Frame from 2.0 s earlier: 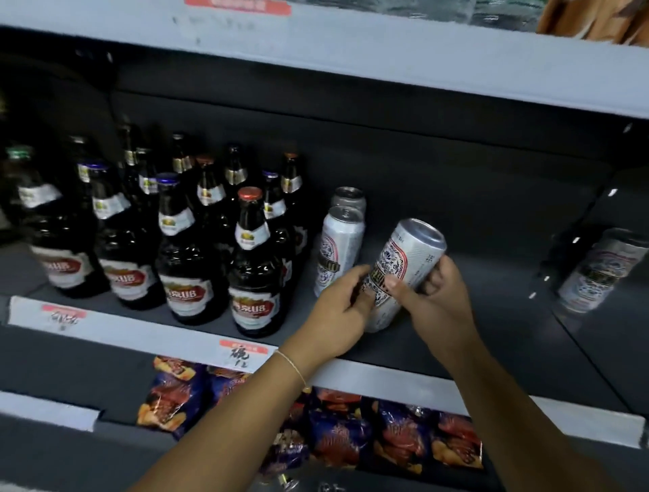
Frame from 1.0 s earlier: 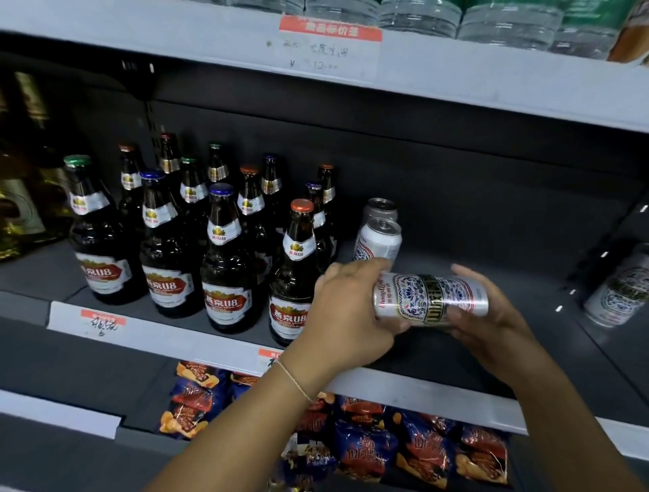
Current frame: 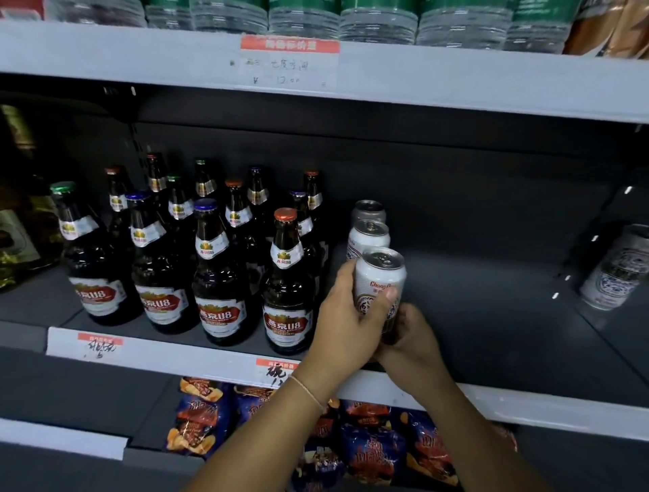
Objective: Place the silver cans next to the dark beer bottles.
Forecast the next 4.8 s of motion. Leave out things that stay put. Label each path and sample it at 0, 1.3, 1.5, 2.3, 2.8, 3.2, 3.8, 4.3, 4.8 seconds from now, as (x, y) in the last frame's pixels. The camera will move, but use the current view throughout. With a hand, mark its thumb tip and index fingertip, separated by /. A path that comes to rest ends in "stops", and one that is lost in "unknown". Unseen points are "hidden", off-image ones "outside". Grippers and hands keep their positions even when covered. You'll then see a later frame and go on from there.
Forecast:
silver beer can: (377, 294) (367, 285) (367, 283) stops
left hand: (391, 290)/(369, 256) (362, 285)/(354, 269) (362, 282)/(353, 269) (348, 282)/(357, 277) (345, 289)/(350, 281) (347, 290)/(347, 277) (432, 281)/(428, 258) (594, 250)/(583, 238) (600, 262)/(598, 256)
right hand: (357, 347)/(374, 316) (352, 336)/(361, 292) (354, 334)/(360, 292) (356, 328)/(363, 293) (358, 326)/(360, 290) (357, 324)/(359, 291) (427, 308)/(435, 272) (614, 292)/(620, 271) (632, 275)/outside

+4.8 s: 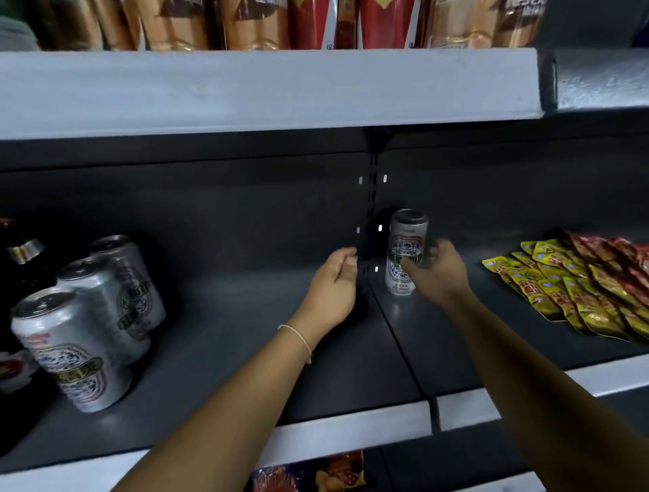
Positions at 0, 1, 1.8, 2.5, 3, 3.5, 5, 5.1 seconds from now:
silver beer can: (406, 253) (288, 291) (57, 389) (28, 396) (41, 385) (56, 383) (65, 373) (73, 370)
left hand: (351, 259)/(358, 251) (245, 296)/(260, 288) outside/(28, 410) outside outside (26, 377)/outside (40, 415)/(40, 367) (52, 417)/(47, 372)
right hand: (404, 260)/(425, 245) (261, 303)/(286, 265) outside/(36, 365) outside/(87, 361) (12, 472)/(69, 399) (5, 473)/(59, 398) (10, 459)/(51, 392) (24, 458)/(60, 388)

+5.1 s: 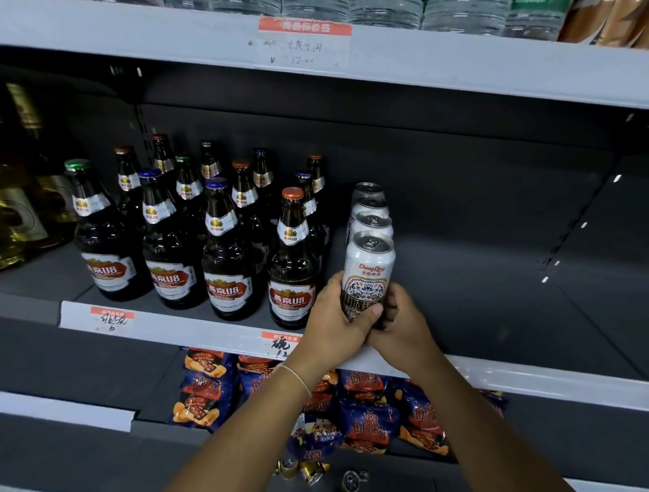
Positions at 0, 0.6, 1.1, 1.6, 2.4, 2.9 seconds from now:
left hand: (380, 305)/(358, 274) (384, 304)/(364, 266) (384, 298)/(360, 260) (361, 287)/(360, 274) (363, 284)/(355, 276) (342, 302)/(346, 284)
right hand: (353, 328)/(364, 289) (356, 327)/(362, 266) (358, 321)/(360, 261) (361, 325)/(365, 293) stops

